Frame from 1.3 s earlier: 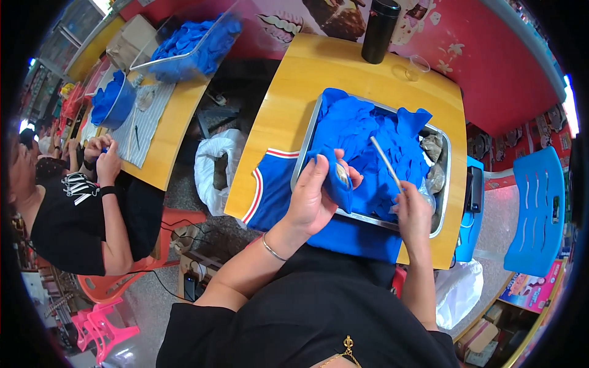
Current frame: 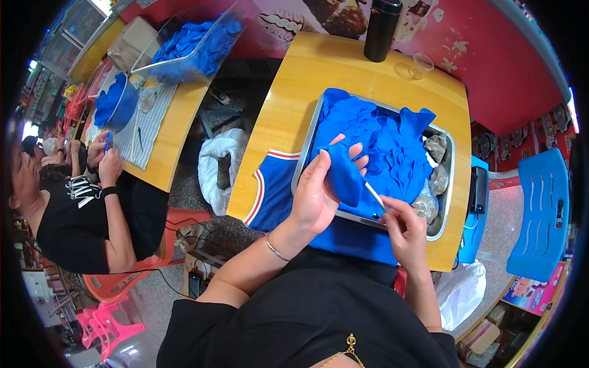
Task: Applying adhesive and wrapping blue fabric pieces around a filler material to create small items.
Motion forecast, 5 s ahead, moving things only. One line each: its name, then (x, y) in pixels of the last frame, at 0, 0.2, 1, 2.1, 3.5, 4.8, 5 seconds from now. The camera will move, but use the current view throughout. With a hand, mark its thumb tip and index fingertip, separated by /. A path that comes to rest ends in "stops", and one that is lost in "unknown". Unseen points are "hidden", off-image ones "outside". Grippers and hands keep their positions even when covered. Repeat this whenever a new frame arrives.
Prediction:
blue fabric piece wrapped around filler: (344, 173) (345, 178) (345, 188) (352, 174) (340, 181) (335, 178) (337, 175)
thin pale applicator stick: (376, 198) (377, 197) (374, 192) (379, 194) (362, 198) stops
left hand: (323, 148)/(345, 133) (329, 149)/(352, 139) (341, 156)/(354, 152) (336, 148)/(350, 130) (335, 151)/(333, 153) (330, 151)/(339, 139) (330, 150)/(337, 137)
right hand: (394, 211)/(389, 195) (387, 217)/(383, 200) (389, 210)/(384, 196) (396, 211)/(394, 197) (378, 214)/(374, 197) (371, 212)/(366, 199) (375, 211)/(371, 196)

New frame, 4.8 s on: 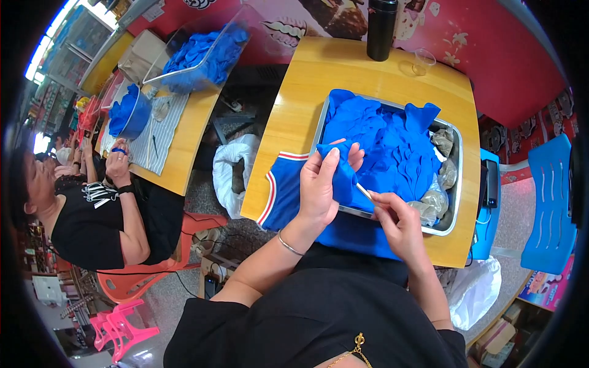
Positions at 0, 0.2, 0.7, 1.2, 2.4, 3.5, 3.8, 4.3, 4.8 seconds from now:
blue fabric piece wrapped around filler: (342, 175) (344, 171) (345, 174) (347, 166) (339, 161) (332, 164) (334, 163) (337, 162) (358, 163)
thin pale applicator stick: (366, 193) (370, 190) (369, 192) (370, 187) (362, 184) (356, 189) (358, 188) (361, 188) (375, 164)
left hand: (336, 148)/(345, 137) (336, 148)/(342, 136) (339, 145)/(348, 136) (334, 141)/(347, 135) (331, 141)/(332, 130) (325, 147)/(322, 137) (329, 144)/(323, 124) (327, 144)/(335, 133) (331, 147)/(351, 138)
right hand: (380, 208)/(374, 194) (383, 206)/(379, 191) (383, 206)/(379, 191) (379, 203)/(375, 188) (372, 202)/(369, 186) (369, 205)/(363, 190) (371, 204)/(366, 189) (374, 201)/(369, 187) (399, 184)/(390, 161)

